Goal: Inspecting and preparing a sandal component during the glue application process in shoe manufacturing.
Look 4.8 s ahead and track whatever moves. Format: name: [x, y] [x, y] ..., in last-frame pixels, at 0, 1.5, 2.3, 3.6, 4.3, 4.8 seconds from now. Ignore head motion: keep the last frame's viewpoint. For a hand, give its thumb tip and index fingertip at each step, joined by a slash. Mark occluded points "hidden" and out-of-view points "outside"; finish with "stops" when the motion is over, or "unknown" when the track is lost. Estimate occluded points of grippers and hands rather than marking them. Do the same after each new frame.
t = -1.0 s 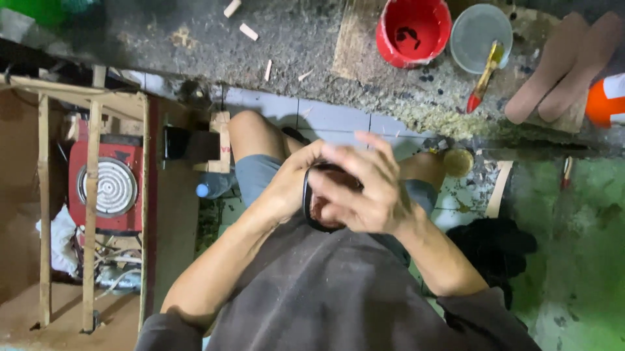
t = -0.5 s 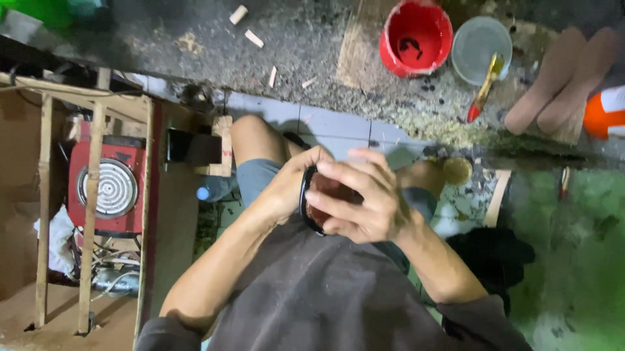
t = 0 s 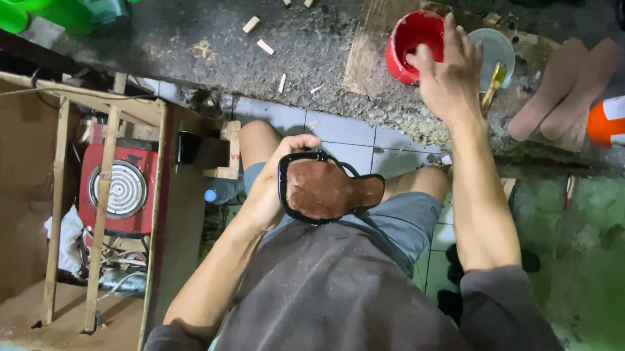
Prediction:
black sandal with brown sole: [327, 188] [343, 205] [345, 215] [344, 211] [339, 206] [325, 183]
left hand: [302, 156]/[315, 146] [339, 157]/[350, 151] [340, 149]/[349, 148] [328, 144]/[334, 147] [326, 141]/[331, 147] [319, 148]/[326, 147]
right hand: [425, 51]/[439, 32] [343, 208]/[315, 165] [340, 218]/[313, 175] [330, 223]/[315, 185] [341, 211]/[313, 189] [328, 194]/[318, 160]

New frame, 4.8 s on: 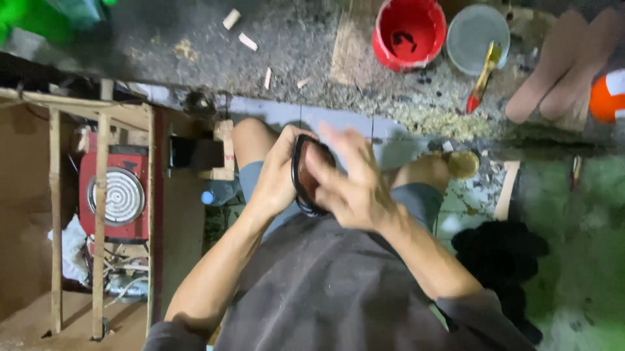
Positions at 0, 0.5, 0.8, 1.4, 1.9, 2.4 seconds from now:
black sandal with brown sole: [314, 177] [319, 186] [305, 182] [275, 145] [305, 158] [262, 204]
left hand: [306, 142]/[314, 140] [314, 154]/[313, 156] [274, 160]/[276, 123] [250, 160]/[242, 159] [274, 185]/[256, 189] [232, 202]/[223, 196]
right hand: [315, 189]/[302, 154] [323, 213]/[298, 174] [386, 101]/[377, 77] [393, 91]/[377, 109] [319, 176]/[308, 144] [329, 194]/[316, 163]

